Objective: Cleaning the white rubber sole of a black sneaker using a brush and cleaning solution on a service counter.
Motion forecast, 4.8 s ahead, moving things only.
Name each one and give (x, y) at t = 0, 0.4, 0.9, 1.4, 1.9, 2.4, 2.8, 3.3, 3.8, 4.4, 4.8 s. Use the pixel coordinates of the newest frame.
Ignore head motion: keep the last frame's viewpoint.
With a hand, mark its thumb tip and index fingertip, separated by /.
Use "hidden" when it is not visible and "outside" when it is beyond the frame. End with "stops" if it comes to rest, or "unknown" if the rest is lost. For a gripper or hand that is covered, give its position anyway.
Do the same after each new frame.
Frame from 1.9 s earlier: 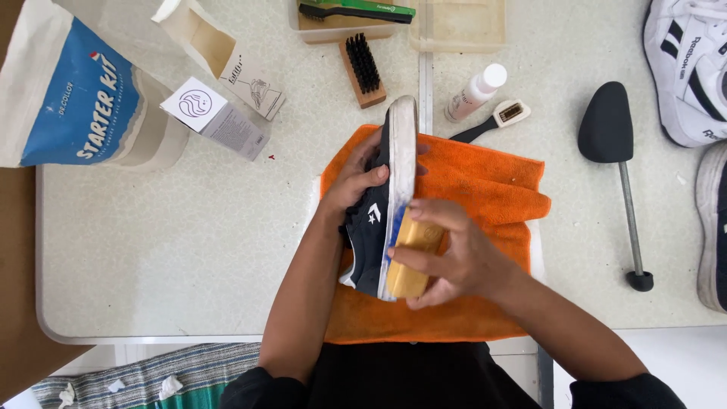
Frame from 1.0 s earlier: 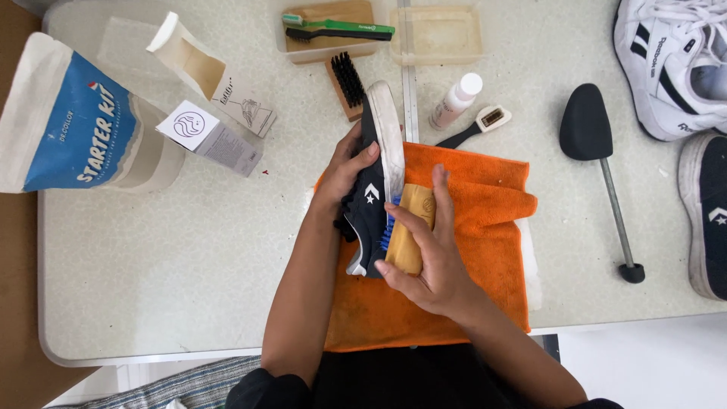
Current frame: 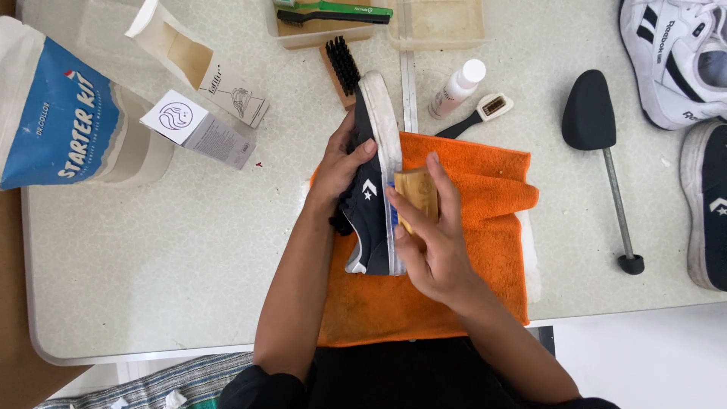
black sneaker with white sole: (374, 178) (369, 179) (373, 220) (386, 235) (389, 248) (385, 230) (374, 206) (377, 196) (378, 199) (376, 204) (376, 207)
wooden brush with blue bristles: (415, 204) (401, 233) (422, 194) (453, 133) (458, 207) (427, 238) (409, 220) (402, 266) (398, 278) (404, 288) (405, 283)
left hand: (376, 140)/(370, 97) (372, 141)/(385, 113) (384, 180)/(397, 135) (403, 210)/(406, 139) (413, 229)/(415, 139) (395, 186)/(418, 155) (382, 146)/(411, 138) (389, 140)/(407, 148) (385, 147)/(411, 146) (383, 144)/(414, 150) (385, 149)/(412, 148)
right hand: (402, 228)/(391, 191) (394, 283)/(373, 207) (403, 251)/(393, 189) (451, 199)/(425, 111) (471, 290)/(417, 193) (429, 262)/(398, 242) (404, 277)/(381, 222) (401, 325)/(372, 272) (402, 340)/(370, 276) (422, 352)/(378, 288) (418, 338)/(383, 284)

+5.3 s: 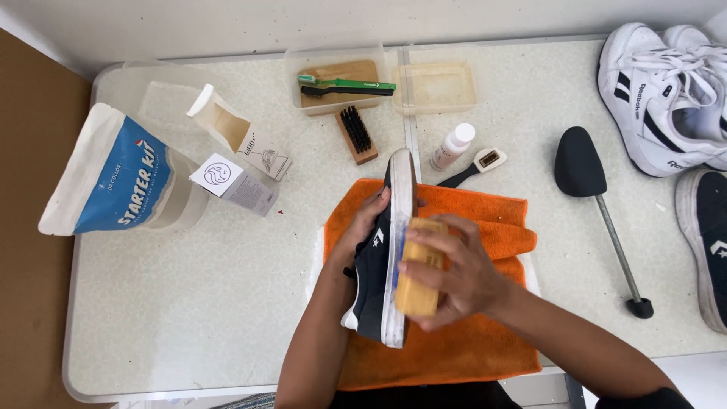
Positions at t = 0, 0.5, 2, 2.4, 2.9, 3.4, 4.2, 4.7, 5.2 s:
black sneaker with white sole: (383, 250) (388, 253) (378, 257) (385, 256) (381, 251) (391, 230) (394, 256) (389, 244) (393, 251)
wooden brush with blue bristles: (419, 267) (430, 217) (406, 295) (418, 262) (409, 293) (404, 327) (444, 258) (425, 276) (448, 228)
left hand: (392, 188)/(407, 197) (401, 196)/(414, 182) (403, 197)/(414, 191) (402, 201)/(414, 192) (401, 197)/(415, 189) (404, 182)/(412, 167) (396, 193)/(414, 182) (394, 182)/(419, 179) (400, 189)/(432, 186)
right hand: (415, 328)/(401, 267) (416, 269)/(412, 207) (412, 354)/(382, 297) (418, 321)/(395, 262) (412, 351)/(383, 297) (415, 393)/(379, 334) (421, 295)/(416, 269) (421, 346)/(398, 290) (421, 272)/(428, 236)

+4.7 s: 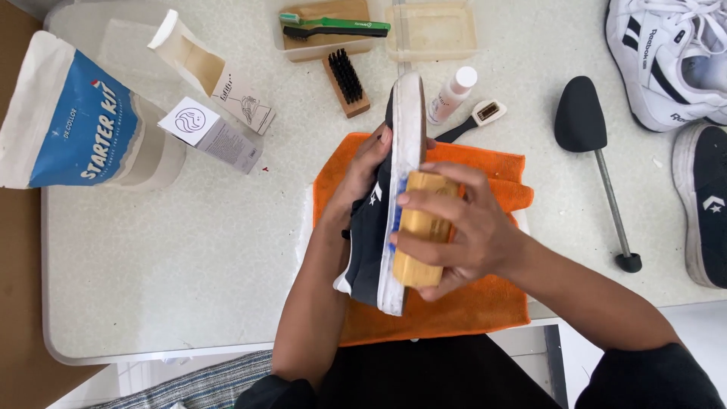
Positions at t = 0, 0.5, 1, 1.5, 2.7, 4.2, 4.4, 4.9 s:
black sneaker with white sole: (384, 199) (388, 206) (386, 202) (383, 198) (383, 168) (374, 271) (379, 271) (385, 266)
wooden brush with blue bristles: (424, 228) (450, 176) (427, 226) (424, 213) (386, 305) (431, 245) (443, 191) (457, 218)
left hand: (390, 130)/(417, 129) (397, 138)/(430, 136) (391, 134)/(438, 157) (381, 129)/(444, 151) (389, 98)/(414, 106) (409, 237)/(395, 158) (409, 244)/(397, 167) (426, 254)/(400, 164)
right hand: (419, 300)/(395, 244) (420, 225)/(429, 184) (420, 293)/(402, 234) (403, 276)/(404, 217) (380, 349)/(364, 322) (437, 309)/(398, 267) (429, 269)/(407, 197) (442, 256)/(439, 197)

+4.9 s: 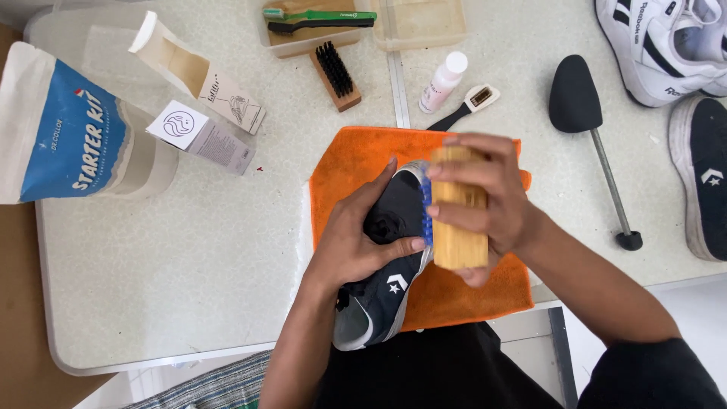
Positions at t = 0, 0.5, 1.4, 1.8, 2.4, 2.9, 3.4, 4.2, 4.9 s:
black sneaker with white sole: (387, 261) (386, 250) (387, 255) (388, 248) (386, 231) (389, 228) (396, 235) (401, 235) (400, 258)
wooden brush with blue bristles: (457, 209) (461, 197) (453, 182) (480, 158) (461, 146) (454, 128) (440, 131) (426, 119) (378, 185)
left hand: (428, 247)/(397, 158) (394, 196)/(378, 175) (341, 182)/(377, 175) (348, 186)/(377, 182) (347, 180)/(377, 159) (349, 188)/(384, 160) (363, 226)/(408, 143) (373, 212)/(403, 151) (387, 210)/(401, 156)
right hand: (443, 248)/(438, 189) (482, 234)/(459, 184) (479, 208)/(459, 165) (526, 163)/(486, 134) (520, 147)/(449, 128) (454, 140)/(458, 114) (443, 154)/(452, 105) (426, 158)/(400, 90) (367, 217)/(354, 174)

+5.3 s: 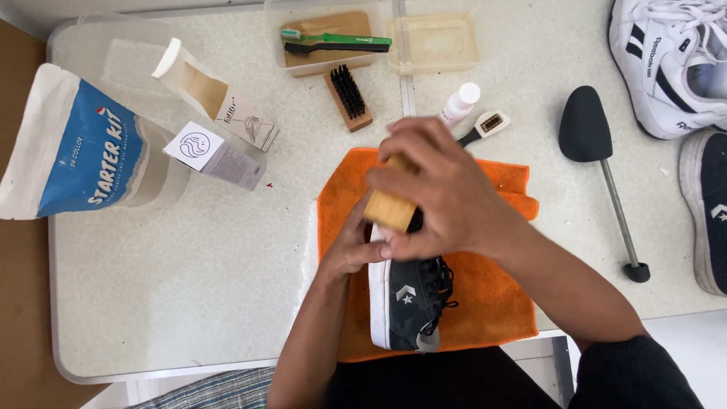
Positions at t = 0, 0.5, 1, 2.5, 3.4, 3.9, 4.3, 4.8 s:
black sneaker with white sole: (406, 275) (412, 265) (409, 276) (407, 266) (412, 273) (410, 260) (417, 258) (413, 292)
wooden brush with blue bristles: (393, 195) (417, 148) (405, 200) (422, 184) (425, 178) (444, 151) (435, 146) (411, 226)
left hand: (393, 250)/(392, 180) (395, 263)/(407, 180) (394, 253)/(400, 182) (391, 264)/(404, 177) (402, 257)/(407, 183) (400, 295)/(411, 176) (417, 279)/(421, 173) (417, 265)/(416, 177)
right hand: (378, 240)/(372, 185) (407, 165)/(403, 131) (393, 234)/(381, 189) (428, 199)/(394, 158) (430, 189)/(398, 153) (436, 163)/(432, 121) (417, 172)/(421, 122) (406, 280)/(389, 215)

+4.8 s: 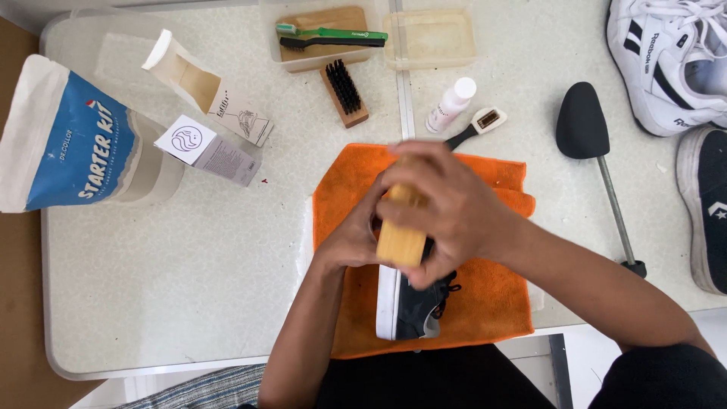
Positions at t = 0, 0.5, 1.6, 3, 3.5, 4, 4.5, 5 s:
black sneaker with white sole: (407, 289) (409, 282) (409, 258) (405, 290) (410, 261) (401, 284) (401, 254) (400, 263)
wooden brush with blue bristles: (404, 222) (409, 205) (417, 160) (399, 229) (416, 169) (389, 212) (395, 153) (385, 191)
left hand: (411, 262)/(410, 173) (417, 271)/(417, 184) (414, 269)/(401, 159) (407, 264)/(399, 167) (400, 277)/(396, 160) (390, 249)/(398, 177) (383, 245)/(392, 183) (392, 233)/(397, 181)
right hand: (399, 276)/(382, 210) (399, 260)/(390, 199) (395, 195)/(398, 158) (407, 290)/(385, 230) (401, 204)/(398, 160) (380, 259)/(365, 219) (380, 196)/(367, 146) (378, 236)/(360, 183)

